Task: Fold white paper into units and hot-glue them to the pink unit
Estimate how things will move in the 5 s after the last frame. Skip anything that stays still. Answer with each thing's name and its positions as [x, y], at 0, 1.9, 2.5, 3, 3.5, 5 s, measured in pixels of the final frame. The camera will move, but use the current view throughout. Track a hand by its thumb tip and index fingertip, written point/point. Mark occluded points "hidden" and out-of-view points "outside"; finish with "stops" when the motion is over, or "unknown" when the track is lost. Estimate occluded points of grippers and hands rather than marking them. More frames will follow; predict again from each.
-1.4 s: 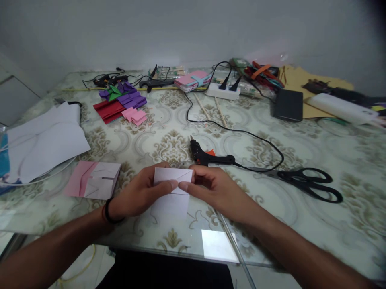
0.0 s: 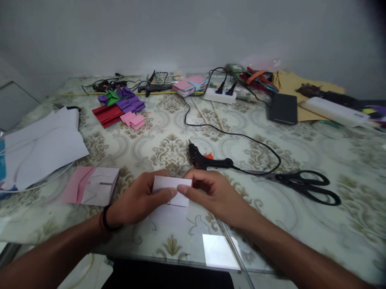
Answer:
left hand: [178, 188]/[165, 196] [179, 190]/[177, 195] [177, 184]/[174, 196] [176, 185]/[174, 200] [178, 192]/[171, 201] [178, 189]/[167, 199]
right hand: [176, 189]/[186, 195] [176, 191]/[188, 201] [178, 186]/[195, 197] [180, 185]/[200, 197] unknown

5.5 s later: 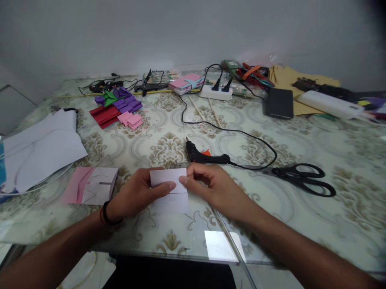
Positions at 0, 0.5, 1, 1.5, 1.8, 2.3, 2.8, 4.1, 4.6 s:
white folded paper unit: [169, 190] [170, 188] [171, 181] [170, 177] [174, 185] [175, 188] [175, 192] [180, 203] [177, 207]
left hand: [175, 185]/[173, 187] [173, 185]/[170, 191] [174, 180]/[173, 182] [172, 180]/[166, 185] [172, 180]/[173, 187] [168, 171]/[171, 184] [172, 174]/[170, 189] [174, 186]/[176, 184] [171, 187]/[175, 192]

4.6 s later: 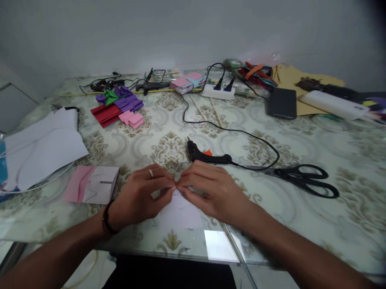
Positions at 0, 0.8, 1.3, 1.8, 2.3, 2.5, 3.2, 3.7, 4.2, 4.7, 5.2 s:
white folded paper unit: [179, 207] [175, 203] [173, 198] [174, 198] [175, 201] [172, 201] [171, 202] [169, 197] [163, 197] [162, 190] [165, 189]
left hand: [173, 187]/[176, 192] [170, 182]/[172, 187] [169, 179]/[168, 185] [170, 181]/[168, 186] [173, 185]/[176, 186] [170, 183]/[176, 184] [166, 180]/[175, 179] [158, 174]/[165, 173] [156, 176]/[168, 164] [156, 174]/[165, 166] [154, 172]/[157, 173]
right hand: [181, 186]/[178, 191] [184, 184]/[183, 187] [188, 181]/[184, 179] [188, 183]/[183, 181] [184, 186]/[181, 188] [182, 186]/[179, 184] [178, 189]/[173, 171] [177, 192]/[171, 182] [169, 209]/[161, 198] [177, 204]/[173, 202] [183, 199]/[185, 205]

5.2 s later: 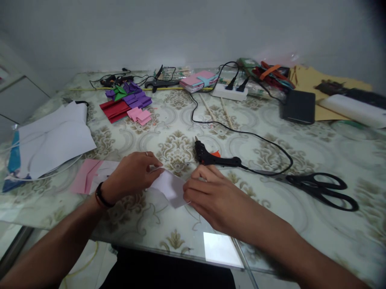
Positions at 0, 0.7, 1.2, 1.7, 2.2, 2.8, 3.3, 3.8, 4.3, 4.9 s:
white folded paper unit: [170, 187] [179, 189] [181, 181] [175, 184] [174, 182] [174, 177] [175, 177] [176, 177] [175, 179] [174, 180]
left hand: [160, 169]/[163, 170] [174, 196]/[172, 193] [163, 189]/[169, 191] [157, 198]/[159, 202] [154, 191]/[157, 192] [157, 185]/[169, 167] [160, 186]/[171, 167] [163, 188]/[171, 165] [162, 188]/[174, 165] [158, 194]/[164, 164]
right hand: [189, 198]/[191, 205] [192, 207]/[193, 196] [196, 199]/[195, 188] [189, 201]/[188, 195] [188, 202]/[189, 201] [187, 196]/[186, 194] [186, 195]/[192, 197] [185, 194]/[186, 191] [187, 193]/[180, 169] [186, 197]/[190, 175]

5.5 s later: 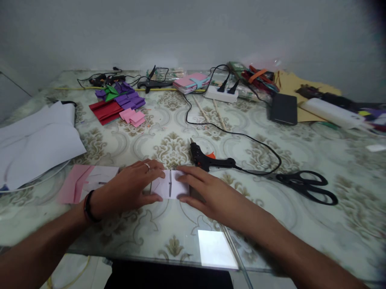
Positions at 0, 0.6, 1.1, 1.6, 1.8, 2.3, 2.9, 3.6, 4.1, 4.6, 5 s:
white folded paper unit: [170, 185] [171, 189] [174, 192] [173, 192] [172, 191] [170, 197] [175, 195] [192, 175] [184, 174] [160, 204] [171, 210]
pink and white folded paper unit: [89, 182] [89, 182] [89, 182] [89, 182] [89, 182] [89, 182] [89, 182] [89, 193] [90, 216] [148, 184] [150, 211]
left hand: [158, 195]/[164, 180] [159, 191]/[176, 179] [168, 192]/[161, 195] [168, 187]/[166, 193] [168, 187]/[162, 195] [171, 194]/[171, 196] [172, 192]/[172, 200] [97, 188]/[114, 167] [105, 198]/[102, 194] [144, 173]/[139, 166] [139, 205]/[137, 190]
right hand: [182, 196]/[176, 181] [178, 195]/[172, 175] [178, 193]/[183, 197] [180, 185]/[185, 199] [180, 185]/[187, 199] [174, 204]/[178, 210] [178, 192]/[182, 203] [200, 176]/[205, 152] [201, 176]/[191, 174] [174, 201]/[167, 196] [174, 213]/[169, 196]

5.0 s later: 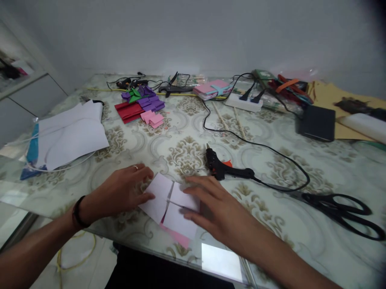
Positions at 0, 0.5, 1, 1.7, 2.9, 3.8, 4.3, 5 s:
white folded paper unit: [183, 210] [191, 204] [188, 202] [187, 204] [192, 198] [194, 200] [180, 164] [158, 154]
pink and white folded paper unit: [163, 206] [171, 200] [170, 197] [169, 202] [171, 202] stops
black hot glue gun: [223, 168] [223, 168] [223, 168] [223, 168] [225, 167] [228, 156] [254, 147] [222, 185]
left hand: [153, 199]/[152, 185] [177, 232]/[176, 188] [166, 212]/[174, 192] [171, 211]/[181, 196] [173, 211]/[186, 187] [178, 214]/[191, 202] [162, 163]/[171, 159] [167, 195]/[175, 181]
right hand: [186, 212]/[182, 195] [194, 227]/[184, 202] [194, 220]/[181, 195] [192, 218]/[181, 194] [233, 179]/[227, 162] [231, 164]/[229, 155] [247, 159]/[246, 147] [215, 192]/[223, 193]

